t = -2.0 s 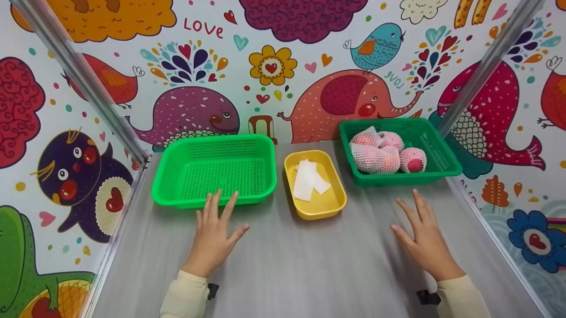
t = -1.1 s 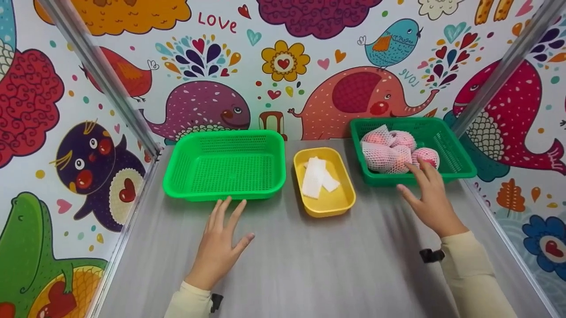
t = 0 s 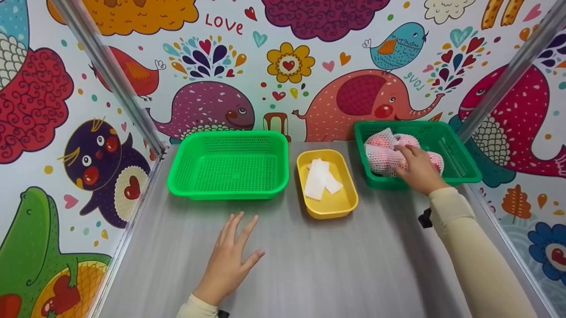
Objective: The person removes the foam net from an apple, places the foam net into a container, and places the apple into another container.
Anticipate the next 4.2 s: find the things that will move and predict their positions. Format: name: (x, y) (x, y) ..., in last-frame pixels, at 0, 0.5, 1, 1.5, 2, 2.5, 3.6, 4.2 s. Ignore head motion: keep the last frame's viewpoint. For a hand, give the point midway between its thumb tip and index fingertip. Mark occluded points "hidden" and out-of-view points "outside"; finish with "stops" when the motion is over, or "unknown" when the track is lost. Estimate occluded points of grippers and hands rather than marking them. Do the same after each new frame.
red apple: (383, 160) (383, 160) (378, 157) (379, 157) (379, 157) (382, 152) (403, 169) (399, 177)
white foam net: (382, 159) (382, 159) (377, 156) (378, 157) (378, 157) (381, 152) (402, 168) (397, 177)
right hand: (392, 162) (385, 161) (379, 163) (381, 164) (381, 161) (384, 155) (404, 171) (402, 183)

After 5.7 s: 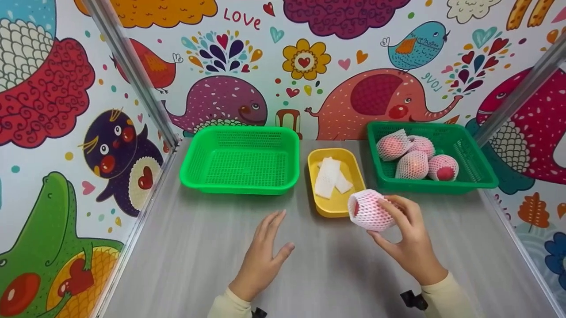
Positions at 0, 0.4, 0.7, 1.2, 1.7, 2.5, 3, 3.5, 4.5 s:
red apple: (372, 210) (358, 222) (346, 232) (333, 249) (331, 258) (334, 266) (335, 268) (340, 270) (341, 268)
white foam net: (371, 210) (357, 222) (345, 232) (333, 249) (331, 257) (334, 266) (334, 269) (340, 271) (341, 267)
left hand: (289, 230) (311, 224) (327, 231) (329, 246) (330, 257) (331, 270) (331, 280) (334, 286) (325, 267)
right hand: (374, 222) (361, 232) (350, 243) (334, 260) (329, 268) (340, 276) (352, 274) (353, 267) (341, 273)

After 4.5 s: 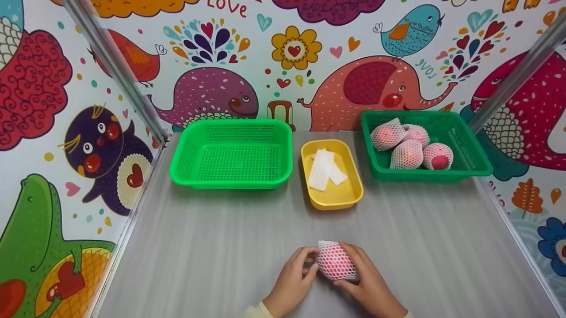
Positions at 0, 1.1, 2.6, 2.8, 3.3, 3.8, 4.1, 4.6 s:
red apple: (336, 261) (332, 264) (325, 270) stops
white foam net: (336, 261) (337, 265) (360, 247) (364, 226) (349, 195) (340, 177) (340, 162) (328, 176)
left hand: (320, 261) (324, 269) (326, 275) stops
right hand: (336, 266) (339, 267) (372, 245) (373, 230) (356, 193) (351, 176) (347, 170) (326, 199)

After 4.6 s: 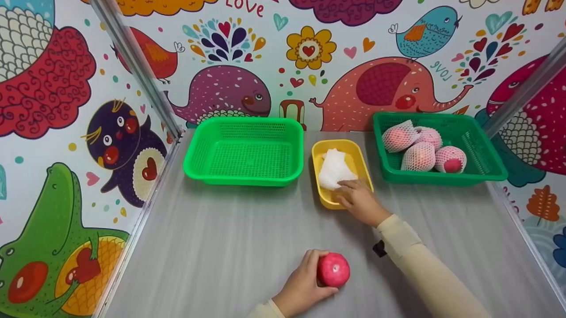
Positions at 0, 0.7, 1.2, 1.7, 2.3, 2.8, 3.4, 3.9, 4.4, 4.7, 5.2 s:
red apple: (333, 269) (334, 271) (340, 266) (327, 228) (289, 171) (241, 153) (221, 160) (218, 162) (218, 163) (216, 163) (212, 165)
left hand: (335, 276) (336, 277) (340, 272) (329, 232) (292, 176) (245, 155) (219, 163) (216, 165) (217, 161) (223, 152) (245, 169)

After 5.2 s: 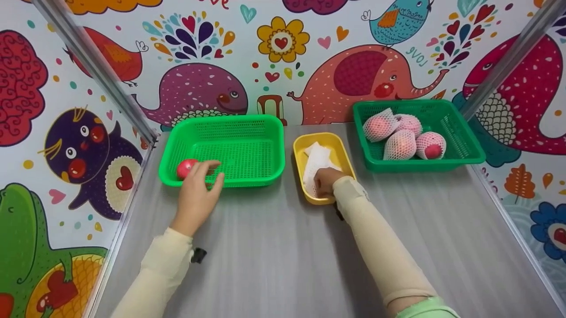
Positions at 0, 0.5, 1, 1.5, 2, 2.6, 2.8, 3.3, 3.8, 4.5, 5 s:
white foam net: (315, 174) (314, 174) (316, 176) (325, 181) stops
yellow-pink apple: (401, 145) (401, 145) (401, 145) (401, 145) (401, 145) (397, 143) (398, 143) (398, 142) (398, 139) (401, 130) (405, 132)
white foam net: (400, 146) (400, 146) (400, 146) (400, 146) (400, 146) (396, 144) (396, 144) (396, 143) (397, 140) (399, 132) (405, 133)
left hand: (222, 172) (234, 217) (233, 234) (231, 233) (233, 233) (236, 229) (236, 227) (236, 227) (237, 227) stops
right hand: (319, 198) (320, 198) (317, 197) (344, 161) (407, 146) (401, 152) (401, 149) (402, 146) (403, 141) (407, 130) (411, 129)

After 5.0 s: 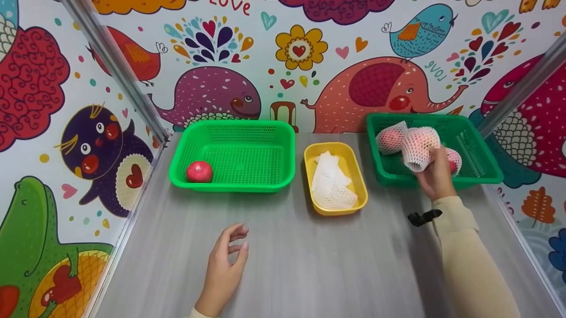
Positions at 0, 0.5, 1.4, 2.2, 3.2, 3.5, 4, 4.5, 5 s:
yellow-pink apple: (421, 147) (413, 166) (365, 266) (332, 282) (334, 275) stops
white foam net: (420, 148) (412, 168) (365, 268) (332, 283) (334, 275) stops
left hand: (247, 236) (249, 238) (255, 243) (303, 276) (312, 273) (308, 274) (311, 280) (312, 273) (316, 276)
right hand: (427, 144) (419, 164) (363, 255) (328, 273) (333, 276) (335, 274) stops

